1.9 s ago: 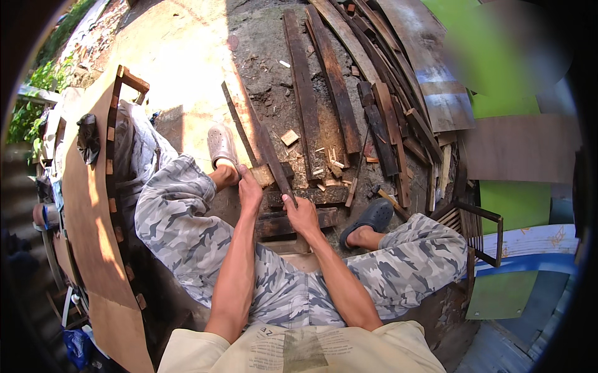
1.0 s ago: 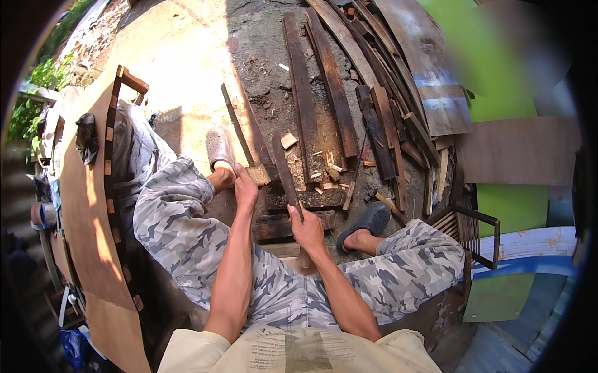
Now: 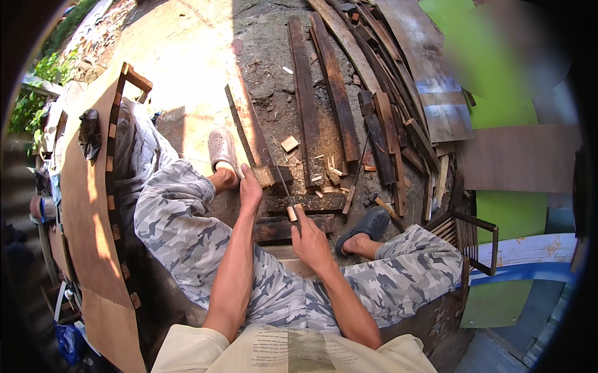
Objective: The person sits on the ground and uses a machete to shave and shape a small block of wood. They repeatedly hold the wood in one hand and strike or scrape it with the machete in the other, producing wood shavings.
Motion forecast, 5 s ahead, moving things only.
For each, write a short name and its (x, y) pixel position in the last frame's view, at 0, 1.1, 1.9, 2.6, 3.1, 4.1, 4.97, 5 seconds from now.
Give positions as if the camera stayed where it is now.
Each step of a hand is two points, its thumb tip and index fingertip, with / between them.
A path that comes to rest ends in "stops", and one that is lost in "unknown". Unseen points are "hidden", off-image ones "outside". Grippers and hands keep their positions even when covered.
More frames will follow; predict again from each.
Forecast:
machete with wooden handle: (285, 186) (279, 192) (301, 181) (291, 192) (300, 181) (303, 183) (308, 186) (313, 186)
left hand: (244, 162)/(250, 177) (252, 159)/(261, 175) (255, 158)/(267, 178) (261, 157)/(270, 176) (250, 150)/(256, 163) (251, 153)/(256, 167) stops
right hand: (293, 227)/(298, 207) (294, 225)/(292, 202) (299, 218)/(304, 193) (298, 233)/(299, 209) (299, 221)/(304, 197) (307, 221)/(312, 197) (308, 224)/(315, 201) (311, 220)/(320, 198)

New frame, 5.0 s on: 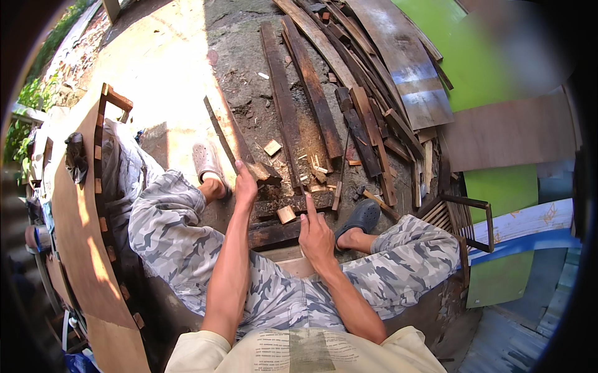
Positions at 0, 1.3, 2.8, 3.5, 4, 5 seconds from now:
machete with wooden handle: (302, 185) (276, 197) (319, 195) (310, 181) (307, 186) (317, 183)
dark wood block with pale carved ends: (263, 174) (262, 175) (260, 180) (280, 185) (290, 224) (275, 232)
left hand: (238, 158)/(248, 175) (236, 163)/(244, 179) (234, 168)/(230, 174) (248, 171)/(245, 160) (259, 182)/(274, 190) (190, 178)/(226, 192)
right hand: (303, 219)/(309, 196) (290, 225)/(292, 205) (320, 223)/(326, 208) (301, 218)/(311, 217) (302, 223)/(306, 214) (319, 228)/(324, 222)

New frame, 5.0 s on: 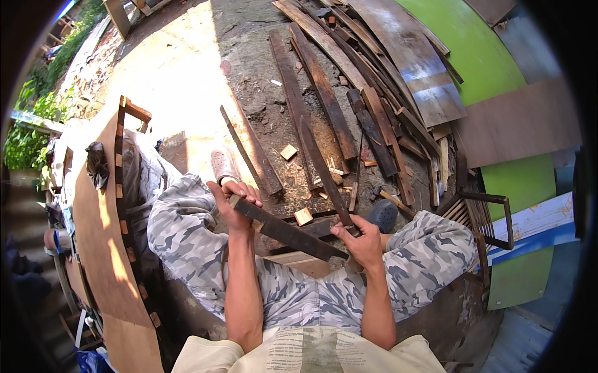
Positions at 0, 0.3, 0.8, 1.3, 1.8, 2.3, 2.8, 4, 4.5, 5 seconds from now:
machete with wooden handle: (329, 185) (322, 190) (309, 184) (318, 177) (364, 167) (338, 161) (334, 175) (341, 174) (361, 147) (339, 167)
dark wood block with pale carved ends: (288, 233) (280, 218) (288, 212) (301, 220) (312, 211) (305, 220) (301, 212) (301, 210) (283, 196) (312, 206)
left hand: (205, 183)/(240, 195) (215, 177)/(242, 186) (256, 186)/(272, 195) (250, 164)/(278, 170) (311, 193)/(319, 199) (294, 184)/(315, 201) (319, 212)/(307, 194) (317, 220)/(304, 194) (303, 203)/(284, 182) (331, 215)/(311, 190)
right hand: (333, 229)/(337, 222) (320, 230)/(326, 225) (297, 223)/(304, 210) (303, 222)/(313, 209) (348, 201)/(349, 198) (366, 198)/(361, 172) (355, 196)/(346, 177) (366, 187)/(359, 171) (383, 175)/(381, 156) (360, 189)/(354, 171)

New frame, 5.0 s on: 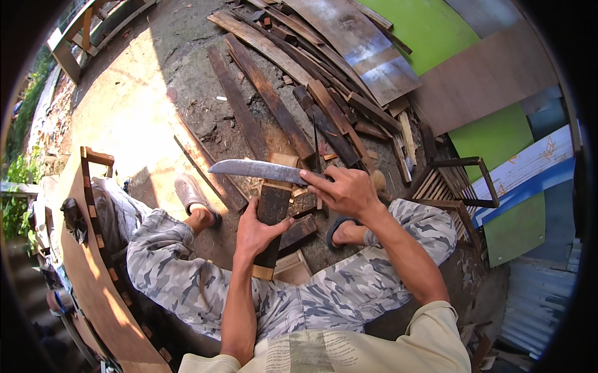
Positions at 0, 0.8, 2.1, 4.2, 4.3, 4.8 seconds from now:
machete with wooden handle: (285, 173) (293, 155) (284, 177) (290, 171) (320, 126) (333, 115)
dark wood block with pale carved ends: (271, 216) (255, 214) (274, 215) (279, 212) (253, 220) (246, 216)
left hand: (291, 221)/(268, 201) (273, 221)/(253, 204) (292, 224)/(264, 201) (295, 223)/(267, 201) (265, 227)/(244, 208) (247, 213)/(246, 201)
right hand: (313, 190)/(301, 174) (327, 173)/(319, 156) (307, 186)/(337, 176) (316, 181)/(345, 171) (356, 141)/(380, 146) (365, 146)/(389, 158)

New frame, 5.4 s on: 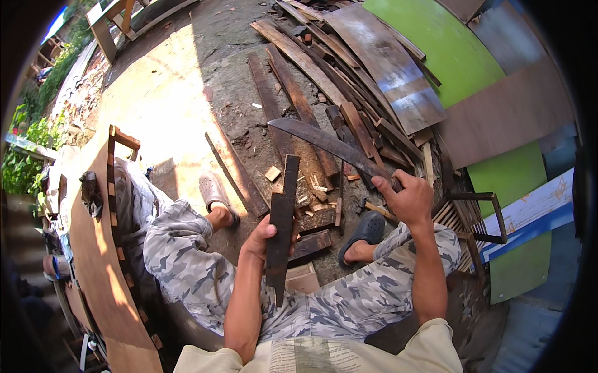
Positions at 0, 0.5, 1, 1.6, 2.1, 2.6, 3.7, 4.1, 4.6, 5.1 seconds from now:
machete with wooden handle: (338, 149) (342, 155) (313, 168) (322, 161) (316, 161) (301, 186) (311, 168) (305, 184) (309, 179) (318, 161)
dark wood block with pale carved ends: (281, 228) (283, 220) (284, 218) (284, 218) (283, 216) (283, 217) (280, 216) (283, 216) stops
left hand: (272, 229)/(297, 214) (291, 224)/(286, 205) (300, 227)/(283, 202) (301, 227)/(284, 203) (300, 227)/(282, 204) (300, 227)/(283, 204) (298, 224)/(279, 202) (298, 226)/(281, 203) stops
right hand: (371, 181)/(393, 187) (361, 193)/(361, 199) (343, 196)/(333, 173) (348, 193)/(339, 170) (341, 198)/(331, 175) (332, 204)/(318, 180) (340, 196)/(328, 172) (341, 200)/(330, 178) (340, 199)/(328, 178) (341, 194)/(331, 170)

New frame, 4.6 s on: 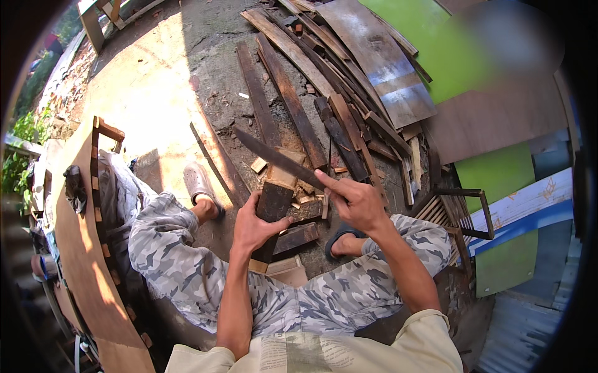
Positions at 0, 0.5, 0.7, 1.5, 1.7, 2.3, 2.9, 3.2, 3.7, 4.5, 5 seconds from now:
machete with wooden handle: (299, 172) (309, 153) (302, 159) (310, 149) (289, 177) (297, 159) (316, 145) (317, 151) (306, 158) (311, 151) (305, 157)
right hand: (330, 192)/(319, 171) (331, 187)/(322, 162) (332, 184)/(324, 157) (335, 180)/(328, 153) (328, 191)/(315, 169) (329, 191)/(314, 168) (342, 184)/(335, 158) (337, 188)/(330, 163) (335, 192)/(325, 168) (339, 181)/(334, 156) (336, 186)/(329, 163)

